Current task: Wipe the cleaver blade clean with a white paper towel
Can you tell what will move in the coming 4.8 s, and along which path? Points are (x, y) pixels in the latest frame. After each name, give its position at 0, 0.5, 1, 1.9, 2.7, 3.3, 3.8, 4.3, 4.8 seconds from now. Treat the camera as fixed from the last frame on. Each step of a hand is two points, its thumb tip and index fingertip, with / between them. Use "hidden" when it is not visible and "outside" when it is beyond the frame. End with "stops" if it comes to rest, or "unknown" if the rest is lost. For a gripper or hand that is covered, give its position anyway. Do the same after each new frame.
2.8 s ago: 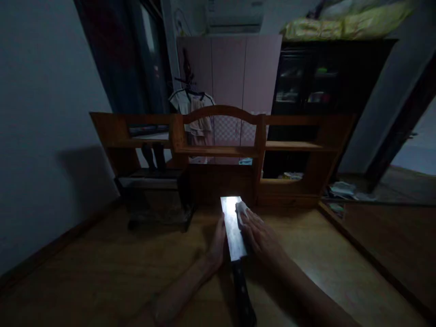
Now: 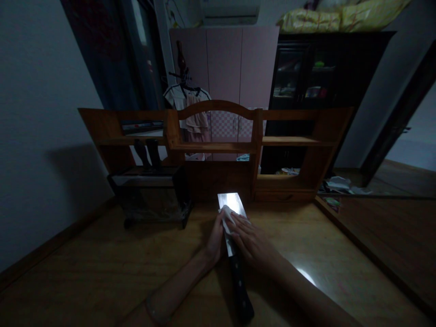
white paper towel: (227, 217) (237, 209) (238, 206) (247, 203) (241, 207) (228, 215) (235, 210) stops
right hand: (235, 237)/(225, 219) (244, 225)/(236, 210) (245, 226)/(237, 209) (251, 219)/(246, 205) (245, 223)/(239, 208) (238, 234)/(228, 217) (243, 227)/(234, 213) stops

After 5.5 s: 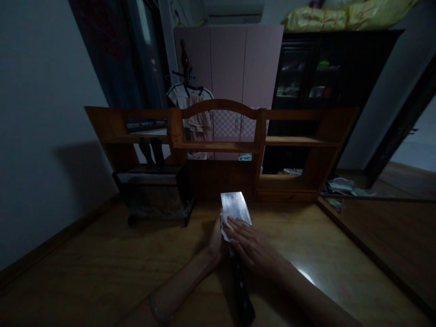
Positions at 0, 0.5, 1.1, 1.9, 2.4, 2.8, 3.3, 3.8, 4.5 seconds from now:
steel cleaver with black handle: (233, 251) (233, 250) (233, 250) (235, 246) (233, 245) (232, 243) (232, 242) stops
white paper towel: (225, 226) (243, 206) (227, 223) (235, 212) (237, 211) (236, 210) (233, 214) (231, 215) (247, 209)
right hand: (235, 243)/(224, 226) (249, 223)/(242, 209) (236, 241)/(225, 223) (245, 231)/(236, 214) (245, 228)/(235, 213) (244, 231)/(235, 214) (243, 232)/(233, 217) (242, 234)/(231, 218) (250, 223)/(243, 209)

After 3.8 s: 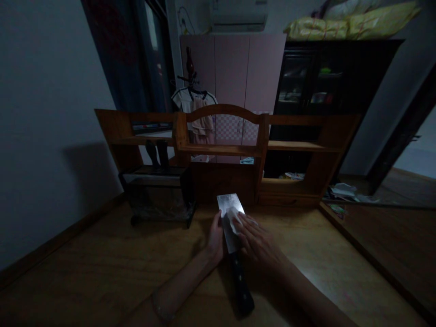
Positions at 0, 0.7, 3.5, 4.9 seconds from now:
white paper towel: (232, 218) (248, 212) (277, 210) (228, 226)
right hand: (243, 237)/(233, 220) (251, 226)/(245, 212) (290, 232)/(291, 199) (232, 246)/(224, 226)

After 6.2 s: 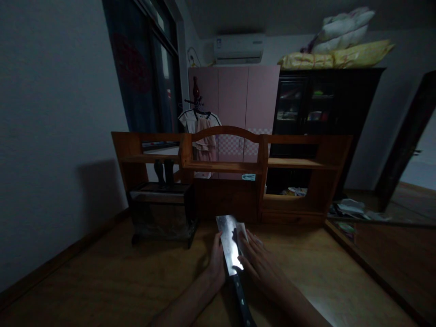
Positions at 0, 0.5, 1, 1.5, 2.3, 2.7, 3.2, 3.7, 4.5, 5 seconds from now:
steel cleaver with black handle: (233, 262) (231, 264) (231, 264) (234, 264) (232, 265) (229, 262) (232, 265) (231, 270) (232, 273) (232, 275)
white paper towel: (241, 234) (233, 243) (234, 240) (243, 238) (238, 244) (228, 249) (237, 243) (230, 247) (229, 250) (229, 253)
right hand: (241, 258)/(240, 233) (237, 270)/(232, 244) (237, 268)/(233, 241) (241, 261)/(237, 241) (239, 265)/(235, 245) (233, 280)/(226, 252) (240, 266)/(235, 244) (235, 279)/(229, 248) (233, 283)/(225, 256) (245, 264)/(236, 245)

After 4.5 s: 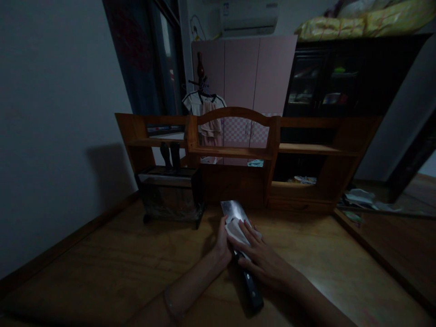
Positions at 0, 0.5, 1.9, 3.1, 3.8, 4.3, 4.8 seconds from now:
right hand: (240, 262)/(232, 237) (252, 245)/(243, 228) (247, 251)/(239, 231) (249, 237)/(246, 229) (252, 232)/(250, 225) (251, 233)/(248, 230) (252, 234)/(251, 234)

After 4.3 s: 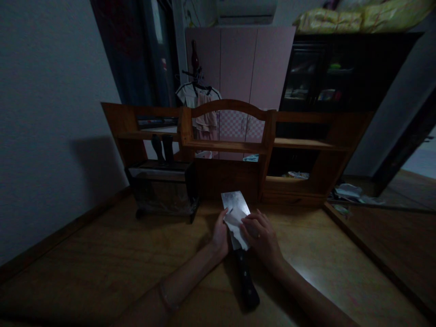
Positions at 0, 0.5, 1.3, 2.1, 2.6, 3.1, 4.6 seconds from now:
white paper towel: (236, 227) (237, 227) (229, 219) (229, 220) (230, 221) (234, 219) (228, 225)
right hand: (244, 226)/(242, 223) (246, 227)/(245, 227) (238, 244)/(231, 223) (240, 240)/(234, 219) (236, 244)/(231, 220) (238, 237)/(237, 214) (233, 249)/(229, 224)

